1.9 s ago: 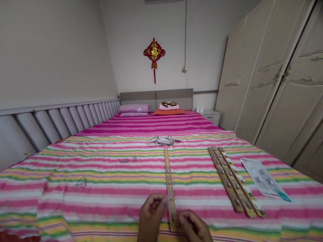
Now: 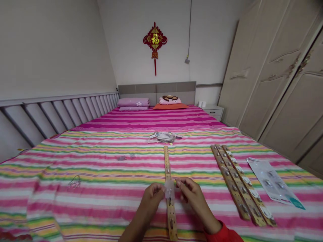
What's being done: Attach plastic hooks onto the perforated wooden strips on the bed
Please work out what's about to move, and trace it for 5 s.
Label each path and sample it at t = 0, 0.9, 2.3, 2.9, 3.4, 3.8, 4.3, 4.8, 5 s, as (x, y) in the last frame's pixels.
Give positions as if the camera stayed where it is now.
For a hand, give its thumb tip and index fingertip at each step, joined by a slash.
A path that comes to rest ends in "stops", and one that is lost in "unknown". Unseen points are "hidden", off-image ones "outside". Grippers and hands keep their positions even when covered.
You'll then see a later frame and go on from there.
clear plastic hook: (169, 189) (168, 164) (168, 166) stops
clear plastic hook: (122, 158) (122, 158) (122, 158) (122, 159) (122, 159) (121, 164) (145, 187) (159, 194) (159, 190)
left hand: (168, 187)/(165, 193) (166, 159)/(164, 162) (166, 161)/(164, 161) (124, 158)/(124, 158) (118, 159)/(118, 159) (121, 165)/(120, 168) (143, 189)/(142, 190) (157, 195)/(154, 196) (159, 193)/(158, 196)
right hand: (177, 181)/(175, 182) (169, 158)/(171, 161) (168, 160)/(167, 159) (170, 158)/(170, 163) (171, 158)/(171, 163) (170, 159)/(171, 164) (155, 188)/(155, 188) (162, 193)/(161, 191) (166, 188)/(165, 189)

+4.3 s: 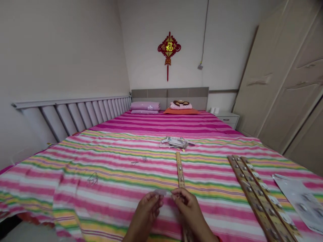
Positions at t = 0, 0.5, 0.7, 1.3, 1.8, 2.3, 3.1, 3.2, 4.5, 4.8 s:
clear plastic hook: (161, 192) (176, 201) (177, 197) (177, 195) (179, 193) (183, 189) (179, 158) (179, 159) (179, 162) (179, 163)
left hand: (160, 194)/(158, 195) (174, 202)/(172, 202) (177, 200)/(175, 203) (175, 195)/(175, 198) (181, 201)/(177, 203) (179, 189)/(179, 192) (179, 156)/(178, 158) (178, 156)/(178, 158) (177, 161)/(178, 158) (169, 159)/(170, 159)
right hand: (172, 194)/(172, 194) (180, 200)/(179, 199) (186, 196)/(183, 196) (184, 198)/(182, 198) (187, 200)/(185, 197) (189, 189)/(188, 194) (182, 157)/(184, 160) (182, 157)/(184, 159) (180, 159)/(183, 161) (185, 156)/(185, 161)

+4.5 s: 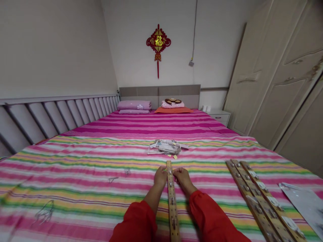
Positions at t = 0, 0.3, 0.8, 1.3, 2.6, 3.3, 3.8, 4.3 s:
clear plastic hook: (127, 172) (127, 172) (127, 172) (129, 165) (173, 235) (172, 190) (170, 161) (170, 161)
left hand: (168, 172)/(168, 169) (158, 172)/(159, 171) (128, 171)/(126, 175) (126, 166)/(128, 170) outside (171, 191)/(168, 191) (168, 162)/(167, 162) (167, 162)/(167, 162)
right hand: (172, 170)/(175, 173) (177, 167)/(177, 173) (175, 170)/(176, 175) (178, 169)/(178, 173) (179, 233)/(175, 227) (176, 188)/(174, 187) (172, 160)/(173, 158) (172, 160)/(173, 159)

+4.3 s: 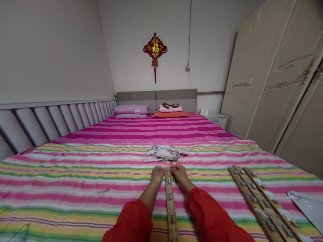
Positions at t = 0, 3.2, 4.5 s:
perforated wooden strip: (171, 207) (171, 207) (171, 214)
clear plastic hook: (168, 169) (172, 212) (172, 212)

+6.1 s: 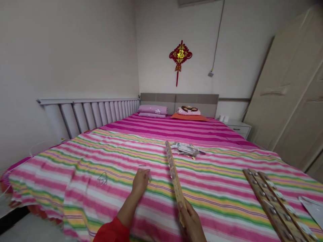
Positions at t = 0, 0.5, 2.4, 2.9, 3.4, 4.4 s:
perforated wooden strip: (174, 177) (168, 173) hidden hidden (177, 192) (177, 192)
perforated wooden strip: (266, 207) (266, 207) (266, 207) (266, 207) (266, 207) (259, 219)
left hand: (149, 173)/(152, 171) (163, 162)/(165, 167) (151, 145)/(154, 149) (142, 155)/(144, 154) (155, 168)/(153, 165) outside
right hand: (179, 201)/(176, 196) (172, 202)/(173, 191) unknown

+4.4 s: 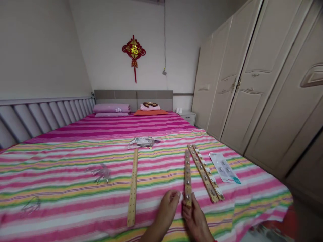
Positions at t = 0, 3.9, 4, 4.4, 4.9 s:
perforated wooden strip: (188, 177) (145, 180) stops
perforated wooden strip: (201, 172) (201, 170) (201, 170) (188, 181) (183, 174)
right hand: (190, 191)/(186, 197) (212, 193)/(213, 196) (211, 193)/(212, 196) (188, 207)/(191, 210) (182, 193)/(176, 195)

